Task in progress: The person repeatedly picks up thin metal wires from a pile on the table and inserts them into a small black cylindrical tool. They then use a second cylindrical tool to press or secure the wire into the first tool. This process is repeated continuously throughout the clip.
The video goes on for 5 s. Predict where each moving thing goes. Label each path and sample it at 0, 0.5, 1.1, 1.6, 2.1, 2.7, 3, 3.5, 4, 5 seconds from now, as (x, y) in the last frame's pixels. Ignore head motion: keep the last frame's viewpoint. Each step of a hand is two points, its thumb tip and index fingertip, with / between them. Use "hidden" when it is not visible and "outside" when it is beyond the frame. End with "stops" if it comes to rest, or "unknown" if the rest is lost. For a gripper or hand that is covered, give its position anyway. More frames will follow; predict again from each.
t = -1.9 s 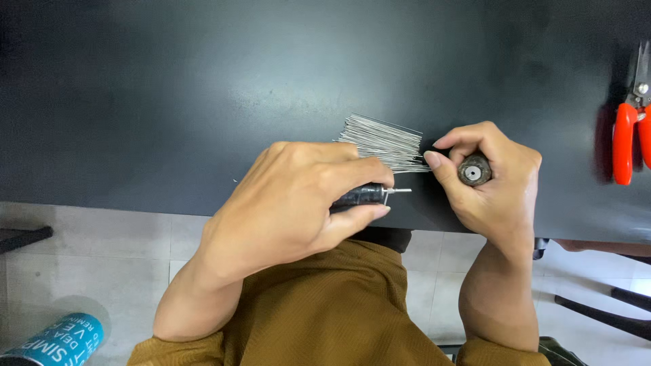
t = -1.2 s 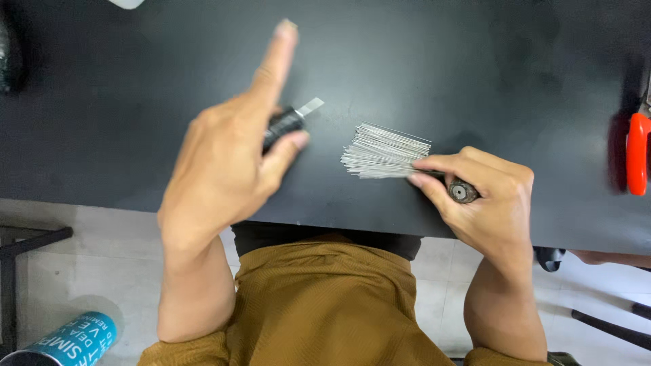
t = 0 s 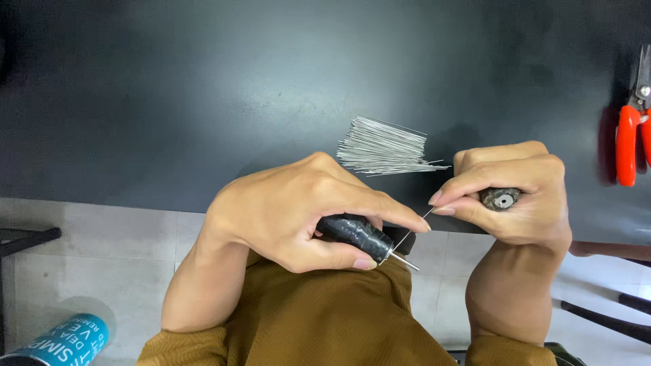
black cylindrical tool with metal pin: (356, 234) (358, 232) (373, 198) (375, 200) (403, 219) (399, 203) (400, 207) (386, 197) (391, 198) (296, 131)
worn gray cylindrical tool with center hole: (499, 197) (492, 196) (463, 203) (441, 203) (451, 211) (443, 195) (445, 199) (442, 190) (439, 191) (468, 176)
thin metal wire: (411, 232) (406, 229) (417, 162) (410, 166) (424, 234) (417, 204) (416, 216) (412, 205) (408, 194) (334, 125)
left hand: (369, 260)/(421, 227) (376, 260)/(411, 236) (402, 218)/(416, 174) (402, 215)/(413, 176) (407, 229)/(431, 183) (393, 206)/(456, 156) (400, 220)/(428, 165) (390, 201)/(428, 159) (394, 210)/(417, 137) (320, 146)/(331, 105)
right hand: (435, 205)/(437, 201) (430, 213)/(430, 195) (441, 223)/(489, 196) (435, 218)/(470, 198) (493, 212)/(449, 200) (443, 202)/(444, 200) (443, 222)/(436, 180) (475, 174)/(448, 209) (449, 207)/(455, 196) (417, 162)/(428, 145)

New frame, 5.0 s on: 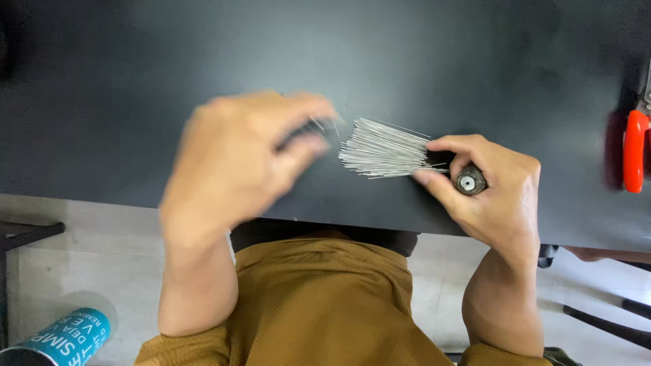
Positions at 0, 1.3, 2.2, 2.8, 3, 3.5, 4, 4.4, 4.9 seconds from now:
black cylindrical tool with metal pin: (297, 132) (363, 231) (368, 222) (372, 206) (374, 207) (382, 210) (408, 222) (397, 210) (397, 207)
worn gray cylindrical tool with center hole: (470, 180) (524, 200) (478, 184) (464, 209) (452, 208) (443, 213) (450, 218) (444, 205) (445, 197)
thin metal wire: hidden (421, 231) (423, 194) (417, 172) (416, 172) (410, 179) (423, 219) (418, 214) (412, 208)
left hand: (321, 148)/(333, 107) (378, 258)/(437, 210) (393, 246)/(425, 211) (402, 221)/(417, 184) (402, 222)/(416, 184) (407, 230)/(415, 191) (407, 228)/(457, 170) (384, 211)/(460, 171) (392, 210)/(421, 183)
right hand: (419, 164)/(431, 148) (454, 202)/(453, 196) (474, 215)/(482, 171) (439, 225)/(476, 215) (434, 226)/(456, 215) (429, 229)/(469, 204) (443, 242)/(450, 189) (447, 213)/(443, 203) (484, 213)/(456, 187)

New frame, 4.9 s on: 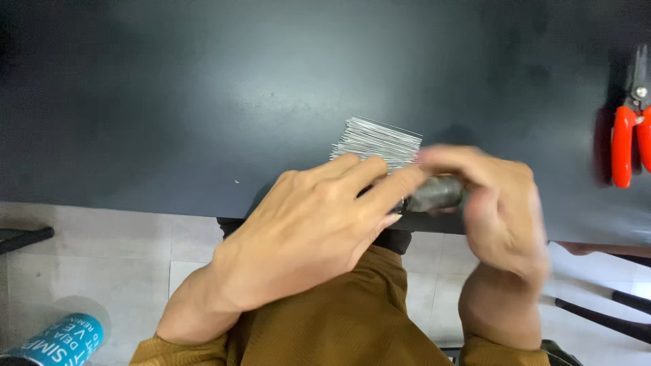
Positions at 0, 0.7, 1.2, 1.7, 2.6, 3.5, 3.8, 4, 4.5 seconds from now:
black cylindrical tool with metal pin: (388, 204) (392, 210) (369, 208) (340, 183) (310, 168) (353, 233) stops
worn gray cylindrical tool with center hole: (435, 193) (429, 205) (485, 178) (468, 176) (499, 178) (499, 203) (495, 203) stops
thin metal wire: (403, 205) (404, 203) (397, 208) (367, 178) hidden hidden hidden hidden hidden
thin metal wire: hidden hidden hidden hidden (413, 155) (406, 232) (404, 232) stops
left hand: (383, 208)/(411, 180) (382, 214)/(422, 145) (390, 231)/(410, 165) (357, 193)/(365, 166) (347, 185)/(363, 135) (367, 262)/(415, 227) (367, 261)/(412, 231) (371, 262)/(410, 235) (374, 261)/(408, 236)
right hand: (474, 209)/(446, 184) (436, 205)/(439, 209) (451, 182)/(481, 160) (424, 155)/(433, 149) (439, 151)/(442, 155) (435, 204)/(435, 200) (433, 204)/(433, 200) stops

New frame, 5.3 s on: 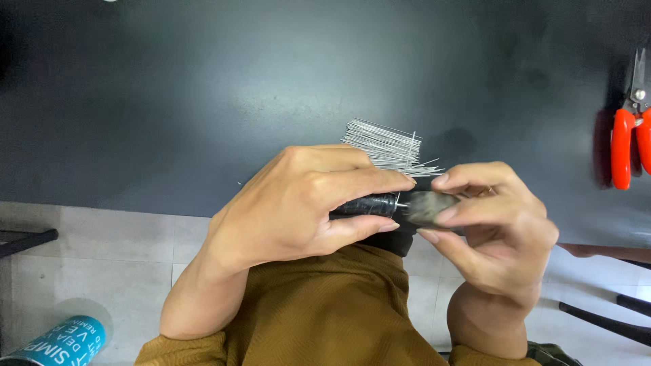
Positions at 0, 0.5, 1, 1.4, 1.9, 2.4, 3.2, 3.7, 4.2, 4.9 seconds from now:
black cylindrical tool with metal pin: (364, 205) (386, 217) (386, 209) (381, 202) (386, 208) (385, 203) (362, 202) (277, 126) (299, 151) (359, 239)
worn gray cylindrical tool with center hole: (435, 209) (441, 217) (443, 211) (438, 199) (435, 198) (431, 193) (476, 179) (463, 183) (465, 190) (518, 207)
thin metal wire: (405, 173) (411, 213) (403, 197) (403, 205) (403, 214) (402, 199) (392, 202) (311, 113) hidden hidden
left hand: (394, 226)/(407, 182) (400, 241)/(413, 191) (387, 214)/(442, 182) (381, 212)/(431, 175) (387, 225)/(403, 178) (389, 226)/(408, 173) (383, 214)/(389, 184) (300, 141)/(311, 106) (330, 163)/(337, 83) (374, 266)/(429, 223)
right hand: (423, 225)/(453, 213) (436, 234)/(450, 202) (480, 196)/(450, 217) (484, 195)/(443, 191) (433, 230)/(430, 167) (430, 203)/(431, 199) (431, 158)/(441, 156) (417, 166)/(428, 157) (416, 162)/(416, 166) (452, 211)/(449, 202)

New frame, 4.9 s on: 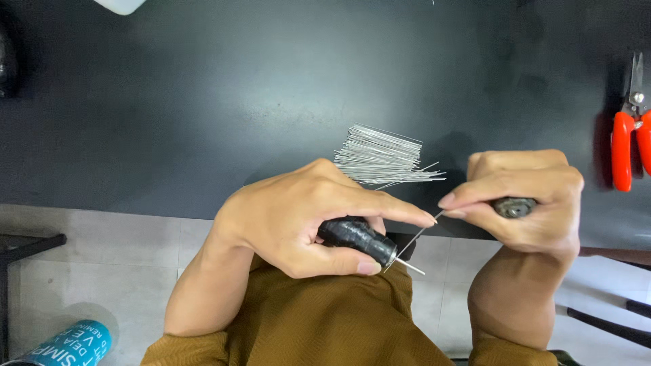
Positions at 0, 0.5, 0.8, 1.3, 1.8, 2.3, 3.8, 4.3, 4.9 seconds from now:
black cylindrical tool with metal pin: (358, 238) (358, 234) (357, 234) (357, 235) (366, 211) (368, 211) (381, 203) (383, 209) (385, 209)
worn gray cylindrical tool with center hole: (514, 206) (503, 200) (503, 201) (502, 201) (446, 221) (433, 214) (429, 200) (428, 202) (422, 202)
thin metal wire: (414, 240) (410, 232) (408, 233) (406, 230) (413, 181) (406, 180) hidden (401, 219) (398, 206)
left hand: (373, 265)/(425, 222) (372, 262)/(420, 221) (375, 261)/(416, 230) (378, 261)/(412, 236) (394, 233)/(411, 189) (394, 228)/(406, 187) (382, 215)/(425, 177) (385, 226)/(400, 186) (385, 225)/(411, 145)
right hand: (449, 211)/(447, 202) (440, 200)/(439, 197) (440, 200)/(440, 197) (441, 200)/(441, 198) (440, 236)/(466, 209) (422, 229)/(441, 221) (470, 189)/(432, 195) (429, 226)/(426, 173) (443, 187)/(457, 218)

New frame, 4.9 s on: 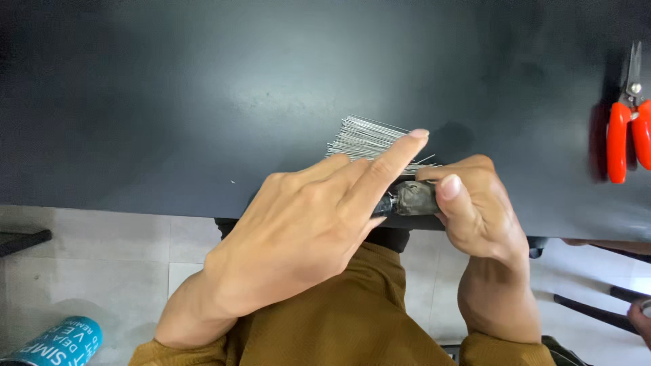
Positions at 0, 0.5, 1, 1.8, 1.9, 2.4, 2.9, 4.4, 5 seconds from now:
black cylindrical tool with metal pin: (380, 205) (360, 200) (326, 171) (318, 182) (333, 209) (350, 236) (352, 237) (364, 207) (395, 223)
worn gray cylindrical tool with center hole: (419, 198) (479, 168) (457, 181) (523, 186) (533, 197) (499, 203) (492, 202) (432, 209) (441, 215)
thin metal wire: (394, 202) (389, 197) (352, 169) hidden hidden hidden hidden hidden hidden
thin metal wire: hidden hidden hidden (429, 171) (433, 200) (404, 236) (405, 228) (398, 172) (419, 244)
left hand: (380, 221)/(408, 139) (380, 221)/(397, 153) (344, 181)/(351, 159) (352, 197)/(374, 150) (361, 226)/(392, 188) (368, 264)/(417, 223) (374, 264)/(407, 239) (390, 225)/(402, 182) (398, 230)/(426, 186)
right hand: (441, 183)/(454, 214) (440, 154)/(456, 144) (405, 170)/(416, 150) (450, 162)/(457, 162) (460, 178)/(468, 175) (436, 206)/(433, 201) (439, 221)/(443, 186) (416, 222)/(455, 203) (451, 233)/(440, 197)

